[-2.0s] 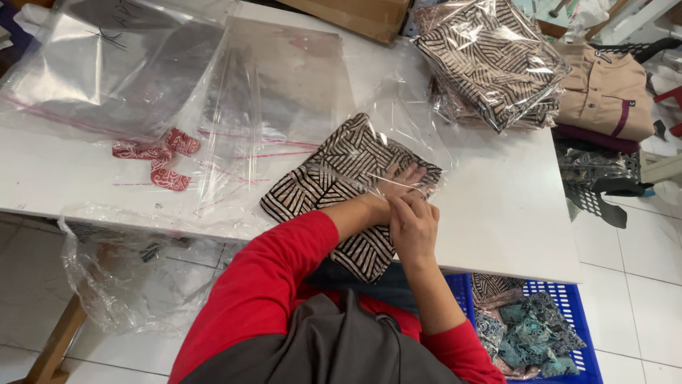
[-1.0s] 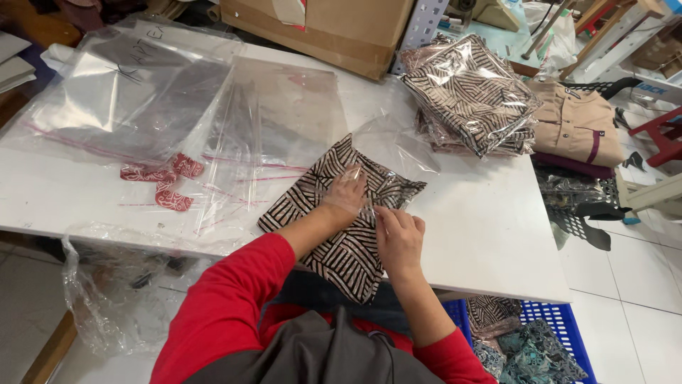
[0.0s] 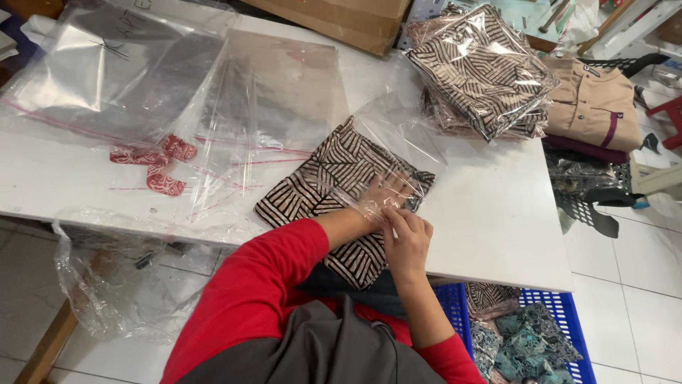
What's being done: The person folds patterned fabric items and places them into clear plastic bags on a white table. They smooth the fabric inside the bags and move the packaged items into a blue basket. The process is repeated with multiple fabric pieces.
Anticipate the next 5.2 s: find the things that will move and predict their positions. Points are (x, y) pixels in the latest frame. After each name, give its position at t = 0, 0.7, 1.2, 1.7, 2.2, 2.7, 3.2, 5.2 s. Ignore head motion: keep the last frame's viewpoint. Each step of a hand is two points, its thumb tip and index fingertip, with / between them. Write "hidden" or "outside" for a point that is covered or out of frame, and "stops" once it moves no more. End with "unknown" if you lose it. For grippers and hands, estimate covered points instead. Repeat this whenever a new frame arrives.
black and beige patterned fabric: (343, 197) (346, 197) (346, 199) (347, 200) (342, 204) (347, 205) (346, 202) (410, 216)
clear plastic bag: (389, 155) (391, 161) (392, 160) (395, 158) (391, 158) (377, 160) (382, 154) (429, 189)
left hand: (403, 215)/(410, 182) (389, 216)/(390, 193) (401, 201)/(404, 190) (414, 217)/(429, 190) (389, 225)/(394, 196) (381, 183)/(376, 154) (381, 162)/(364, 135) (382, 194)/(381, 181)
right hand: (386, 220)/(387, 210) (397, 225)/(397, 216) (399, 225)/(397, 213) (441, 193)/(459, 191) (423, 192)/(445, 175) (422, 183)/(443, 164) (422, 178)/(442, 159) (447, 270)/(447, 272)

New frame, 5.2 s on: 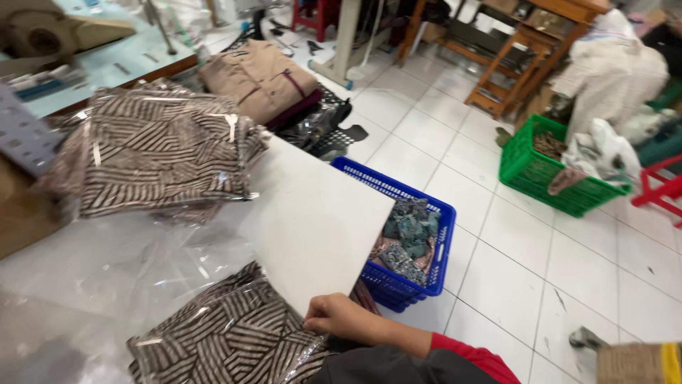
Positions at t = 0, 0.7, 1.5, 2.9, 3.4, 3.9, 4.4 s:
black and beige patterned fabric: (234, 336) (223, 359) (233, 369) (395, 357) (428, 348) (451, 303) (381, 347)
clear plastic bag: (218, 299) (190, 328) (201, 335) (389, 336) (420, 336) (447, 294) (377, 344)
left hand: (189, 360)/(175, 348) outside outside (354, 350)/(353, 350) (364, 333)/(362, 331) (371, 301)/(370, 290) outside
right hand: (306, 326)/(309, 324) (298, 311)/(300, 312) (299, 324)/(302, 319) (445, 363)/(443, 367) (469, 326)/(467, 328) (505, 252)/(503, 260) (499, 295)/(479, 289)

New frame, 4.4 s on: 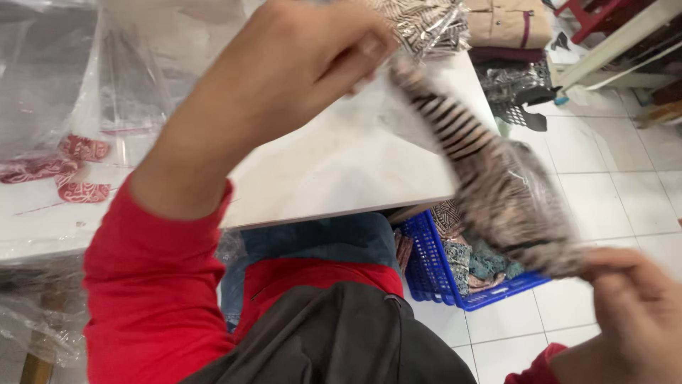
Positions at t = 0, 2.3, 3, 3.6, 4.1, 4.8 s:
black and beige patterned fabric: (490, 181) hidden (309, 139) (312, 151) (312, 160) (305, 122)
clear plastic bag: (490, 176) hidden (308, 143) (310, 155) (311, 164) (304, 129)
left hand: (323, 95)/(328, 81) (276, 199)/(282, 180) (231, 199)/(234, 175) (227, 194)/(232, 177) (224, 191)/(225, 171) (264, 203)/(261, 193)
right hand: (600, 280)/(582, 264) (227, 197)/(213, 164) (360, 213)/(360, 195) (338, 224)/(343, 211) (291, 139)/(293, 109) (281, 182)/(275, 144)

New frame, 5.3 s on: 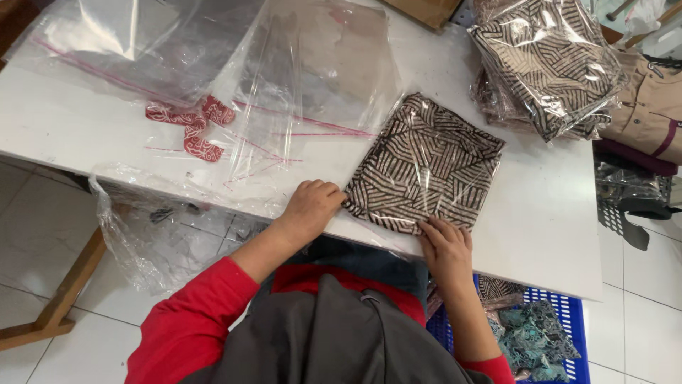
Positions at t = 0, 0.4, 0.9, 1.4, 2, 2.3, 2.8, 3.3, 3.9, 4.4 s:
black and beige patterned fabric: (426, 167) (410, 173) (380, 188) (386, 190) (389, 190) (393, 186) (404, 195) (428, 186) (414, 155) (409, 158)
clear plastic bag: (423, 173) (408, 177) (378, 191) (384, 192) (387, 192) (391, 189) (401, 198) (422, 192) (411, 163) (406, 167)
left hand: (339, 209)/(347, 197) (378, 236)/(389, 218) (415, 189)/(413, 164) (431, 204)/(437, 168) (436, 202)/(441, 170) (438, 210)/(448, 180) (423, 183)/(420, 146) (378, 242)/(383, 206) (362, 272)/(371, 230) (354, 241)/(355, 235)
right hand: (418, 239)/(421, 219) (398, 215)/(400, 197) (403, 191)/(412, 169) (466, 157)/(454, 162) (459, 172)/(466, 163) (456, 169)/(467, 154) (435, 181)/(447, 160) (430, 176)/(452, 154) (374, 211)/(391, 173) (373, 212)/(385, 174)

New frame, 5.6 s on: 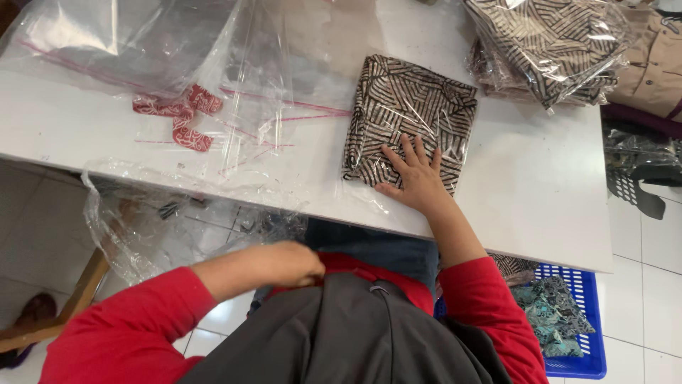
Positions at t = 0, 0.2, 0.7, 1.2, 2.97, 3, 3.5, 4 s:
black and beige patterned fabric: (410, 126) (407, 128) (407, 134) (408, 136) outside outside (532, 37) (532, 37)
clear plastic bag: (408, 134) (405, 135) (406, 140) (407, 141) outside outside (532, 37) (532, 37)
blue plastic basket: (533, 318) (533, 318) (533, 318) (533, 318) (533, 318) (533, 318) (533, 318) (602, 292)
left hand: (317, 271)/(321, 270) (312, 195)/(331, 186) (315, 193)/(335, 191) (325, 189)/(328, 190) (317, 177)/(309, 172) (317, 176)/(308, 171) (316, 170)/(307, 166) (473, 215)/(483, 203)
right hand: (375, 188)/(385, 146) (393, 217)/(400, 172) (419, 243)/(416, 220) (420, 242)/(417, 219) unknown

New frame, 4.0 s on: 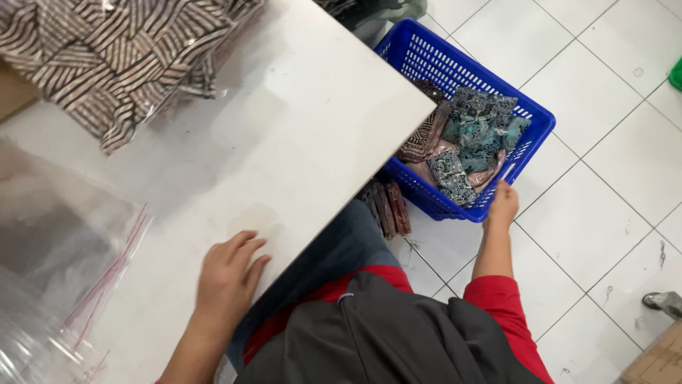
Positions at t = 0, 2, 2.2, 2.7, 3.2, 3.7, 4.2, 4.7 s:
blue plastic basket: (464, 123) (457, 167) stops
black and beige patterned fabric: (419, 126) (415, 128) (416, 125) (469, 172) (435, 205) (202, 189) (234, 245) (254, 224)
left hand: (267, 259)/(260, 243) (366, 243)/(372, 217) (379, 244)/(378, 212) (410, 216)/(404, 174) (317, 226)/(328, 211) (68, 316)/(71, 295) (215, 350)/(205, 332) (175, 240)/(171, 247)
right hand: (502, 174)/(497, 174) (432, 144)/(429, 144) (437, 128)/(434, 126) (510, 135)/(507, 136) (483, 165)/(469, 145) (292, 192)/(271, 196) (310, 290)/(294, 278) (285, 152)/(285, 138)

